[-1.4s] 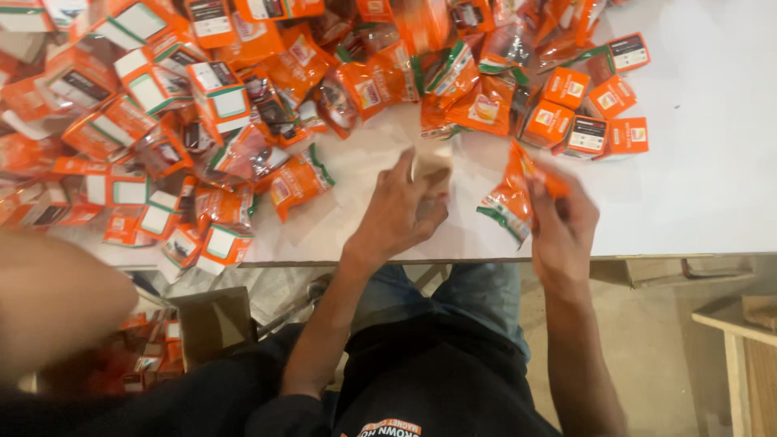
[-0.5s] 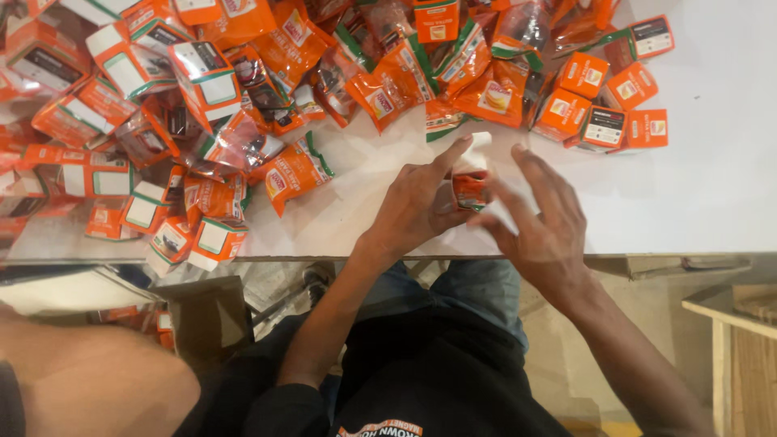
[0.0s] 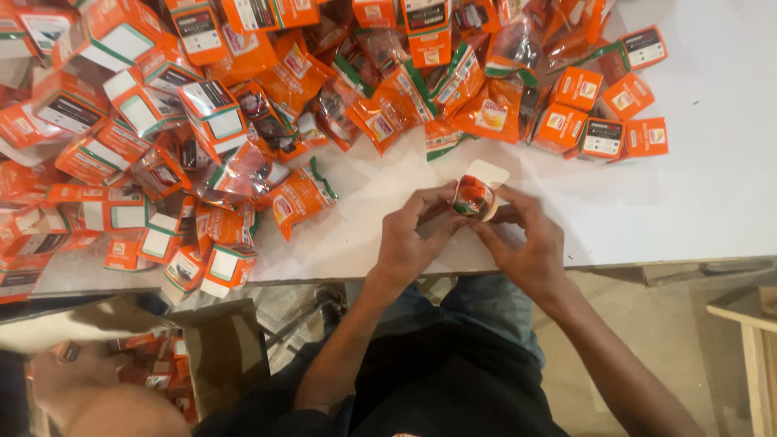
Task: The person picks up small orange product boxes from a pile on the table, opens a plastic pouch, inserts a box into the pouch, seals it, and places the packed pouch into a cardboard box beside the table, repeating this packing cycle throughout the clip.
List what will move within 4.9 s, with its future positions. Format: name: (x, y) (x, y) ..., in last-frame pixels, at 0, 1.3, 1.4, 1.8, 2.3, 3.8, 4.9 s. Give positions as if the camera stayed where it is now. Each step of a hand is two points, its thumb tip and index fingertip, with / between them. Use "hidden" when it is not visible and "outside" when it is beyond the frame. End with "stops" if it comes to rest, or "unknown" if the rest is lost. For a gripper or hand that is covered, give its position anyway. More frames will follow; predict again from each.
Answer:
small orange product box: (476, 197) (472, 200) (473, 201) (476, 210) (486, 170) (546, 153) (546, 153)
left hand: (464, 220)/(451, 188) (470, 224)/(470, 208) (471, 224)/(469, 209) (458, 239)/(465, 230) (459, 8)/outside (455, 229)/(442, 178) (458, 233)/(432, 181)
right hand: (472, 226)/(494, 187) (485, 216)/(480, 201) (485, 216)/(481, 202) (480, 232)/(480, 222) (461, 186)/(456, 162) (473, 207)/(461, 191) (447, 245)/(446, 203)

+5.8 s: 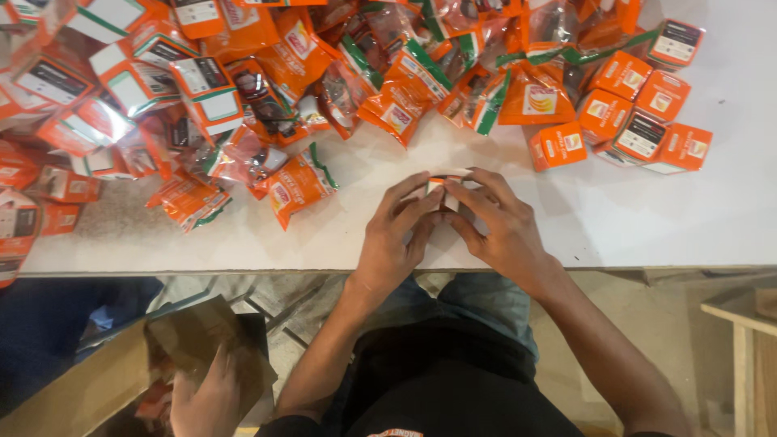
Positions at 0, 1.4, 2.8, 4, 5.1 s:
small orange product box: (442, 193) (453, 197) (453, 213) (561, 116) (584, 116)
orange and green plastic pouch: (404, 97) (404, 97) (404, 97) hidden (515, 273)
left hand: (437, 215)/(439, 187) (444, 216)/(444, 203) (458, 242)/(454, 217) (413, 125)/(411, 89) (455, 175)/(447, 137)
right hand: (449, 216)/(451, 183) (457, 208)/(463, 197) (469, 216)/(470, 209) (547, 132)/(568, 95) (477, 259)/(494, 261)

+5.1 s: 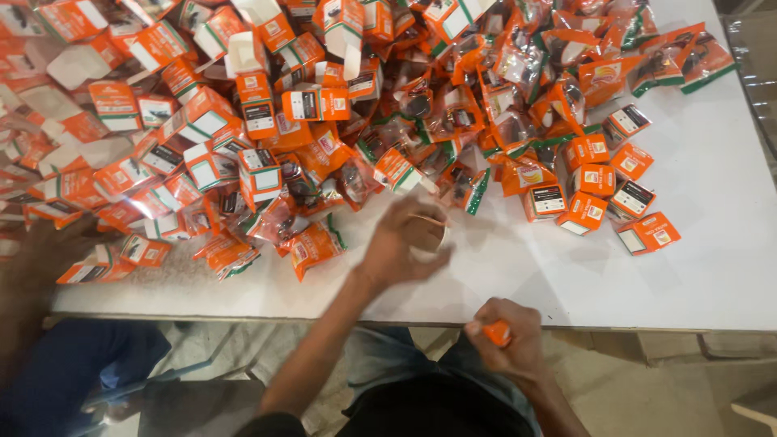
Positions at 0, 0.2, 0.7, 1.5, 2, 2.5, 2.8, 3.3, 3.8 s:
small orange product box: (424, 231) (436, 252) (453, 268) (456, 271) (451, 262) (449, 262) (447, 261) (450, 256) (447, 266)
orange and green plastic pouch: (497, 331) (485, 291) (460, 261) (456, 272) (452, 265) (448, 266) (445, 264) (448, 259) hidden
orange box with black label: (402, 172) (373, 234) stops
left hand: (446, 248)/(438, 217) (449, 273)/(446, 241) (461, 291)/(460, 230) (462, 299)/(465, 237) (455, 292)/(447, 239) (452, 286)/(429, 248) (447, 283)/(429, 246) (436, 284)/(443, 265) (441, 284)/(449, 273)
right hand: (468, 323)/(484, 326) (488, 312)/(486, 287) (471, 264)/(478, 257) (461, 280)/(467, 266) (436, 311)/(451, 263) (446, 304)/(455, 257) (446, 300)/(451, 254) (455, 284)/(455, 262) (459, 290)/(458, 274)

